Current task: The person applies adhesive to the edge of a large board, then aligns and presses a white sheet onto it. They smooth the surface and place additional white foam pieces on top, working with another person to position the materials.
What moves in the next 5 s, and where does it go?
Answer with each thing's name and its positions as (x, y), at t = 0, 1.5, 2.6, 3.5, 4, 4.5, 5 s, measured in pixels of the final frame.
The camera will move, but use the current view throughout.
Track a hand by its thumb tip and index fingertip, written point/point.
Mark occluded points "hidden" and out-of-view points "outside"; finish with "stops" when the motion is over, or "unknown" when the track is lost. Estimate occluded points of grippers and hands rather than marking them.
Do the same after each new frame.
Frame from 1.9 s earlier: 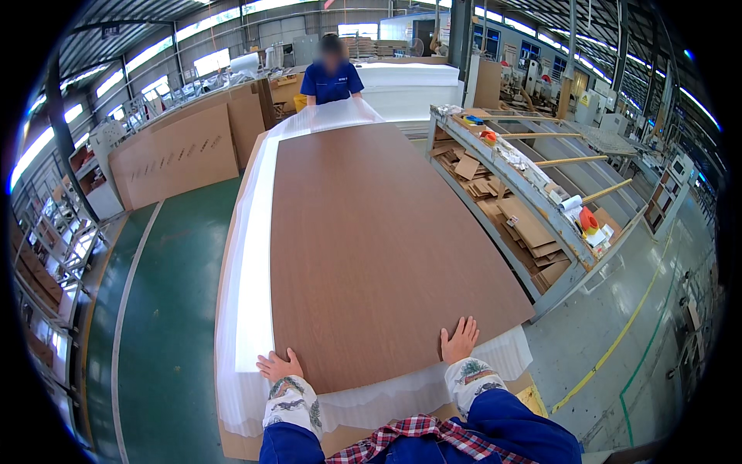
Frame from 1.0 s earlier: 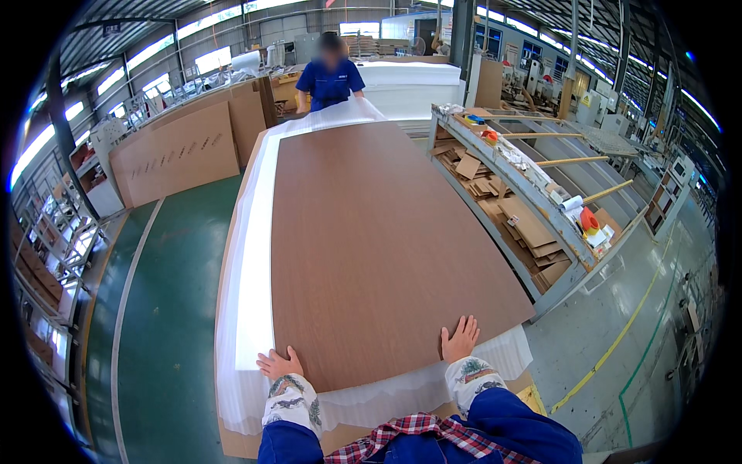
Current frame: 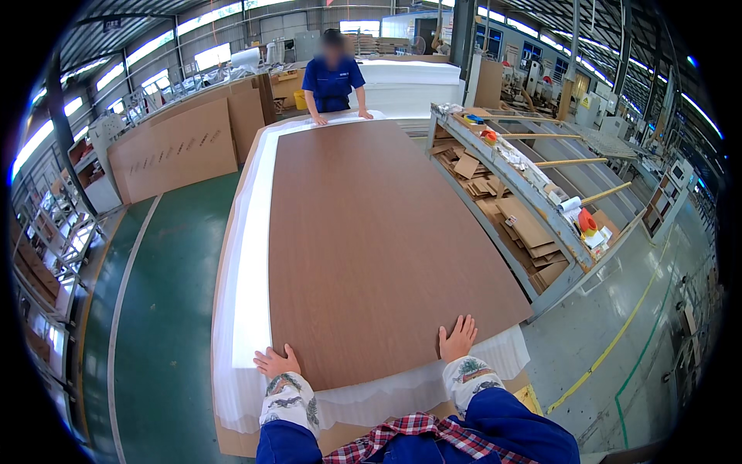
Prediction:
large board with brown and white faces: (377, 240) (377, 240) (378, 236) (379, 228) (441, 220) (505, 213) (519, 203)
left hand: (286, 348)/(267, 350) (287, 348)/(266, 348) (279, 360)/(274, 377) (289, 364)/(287, 383) (330, 357)/(325, 376) (387, 357)/(387, 372) (394, 362)/(404, 371)

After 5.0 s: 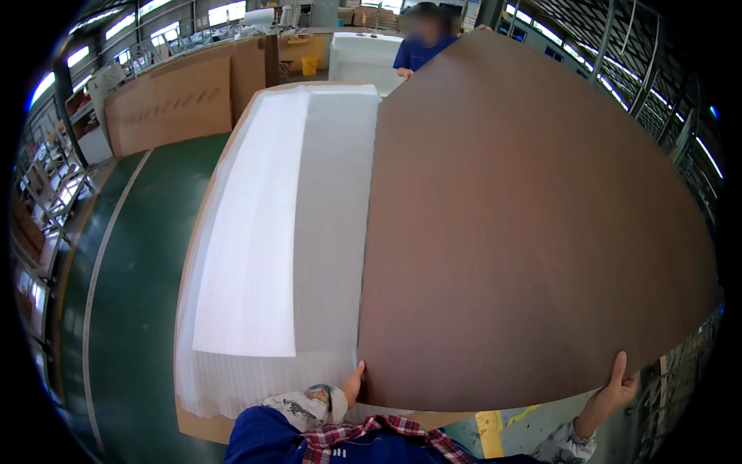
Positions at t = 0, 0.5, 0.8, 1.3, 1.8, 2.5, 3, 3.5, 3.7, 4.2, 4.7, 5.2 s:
large board with brown and white faces: (522, 220) (535, 207) (539, 196) (260, 135) (221, 171) (256, 183) (332, 224) (320, 210) (316, 210) (313, 209) (309, 211) (304, 225)
left hand: (361, 361)/(370, 369) (368, 363)/(370, 378) (387, 361)/(380, 329) (294, 445)/(261, 320) (78, 278)/(91, 250) (112, 277)/(127, 261) (259, 352)/(269, 342) (265, 341)/(273, 336) (266, 342)/(273, 339) (270, 342)/(278, 340) (269, 345)/(277, 343) (266, 341)/(275, 348)
right hand: (627, 353)/(628, 346) (635, 370)/(648, 346) outside/(612, 369) (369, 382)/(333, 404) (333, 372)/(319, 376) (355, 369)/(339, 370) (459, 357)/(452, 358) (444, 333)/(438, 335) (441, 328)/(436, 331) (438, 319)/(435, 320) (434, 322)/(429, 326) (430, 327)/(426, 330)

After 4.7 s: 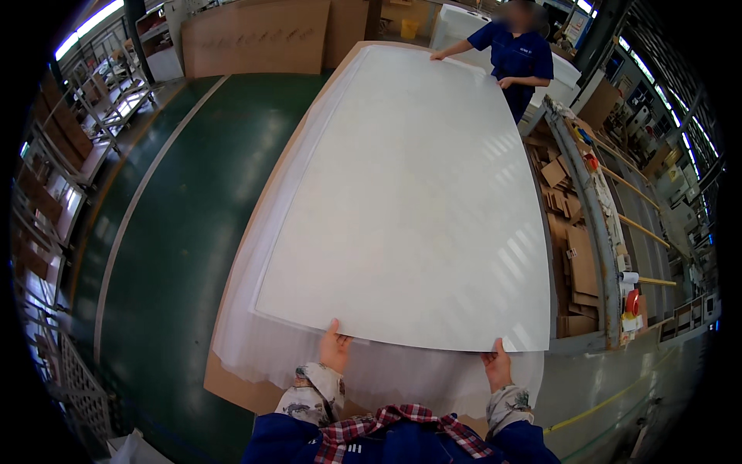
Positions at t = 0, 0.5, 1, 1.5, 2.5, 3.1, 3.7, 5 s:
large board with brown and white faces: (415, 189) (405, 203) (408, 213) (417, 214) (437, 215) (427, 197) (428, 183) (392, 206)
left hand: (335, 321)/(341, 319) (335, 319)/(340, 325) (358, 348)/(361, 326) (353, 338)/(359, 320) (270, 282)/(249, 276) (267, 282)/(249, 283) (262, 277)/(244, 282) (348, 347)/(342, 333)
right hand: (500, 339)/(493, 340) (495, 342)/(488, 343) (493, 340)/(485, 342) (489, 339)/(482, 342) (530, 334)/(529, 338) (515, 330)/(524, 341) (511, 331)/(526, 339) (432, 334)/(417, 345)

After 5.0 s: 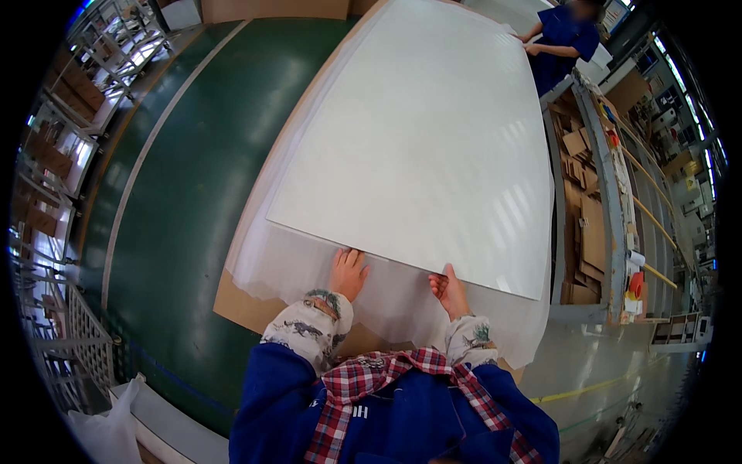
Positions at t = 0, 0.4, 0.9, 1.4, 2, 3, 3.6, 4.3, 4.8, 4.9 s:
large board with brown and white faces: (423, 133) (433, 140) (433, 138) (448, 118) (457, 121) (454, 123) (431, 127) (450, 136) (464, 143) (473, 149)
left hand: (366, 270)/(362, 254) (379, 269)/(383, 255) (386, 265)/(388, 244) (393, 267)/(390, 240) (388, 264)/(388, 238) (384, 262)/(387, 241) (387, 258)/(393, 236) (386, 248)/(388, 225) (376, 237)/(379, 213) (376, 233)/(379, 209)
right hand: (449, 266)/(434, 276) (450, 266)/(436, 276) (452, 268)/(438, 277) (446, 268)/(433, 277) (443, 266)/(428, 278) (443, 267)/(431, 276) (446, 265)/(438, 274) (444, 254)/(433, 264) (444, 318)/(431, 323) (445, 352)/(433, 355)

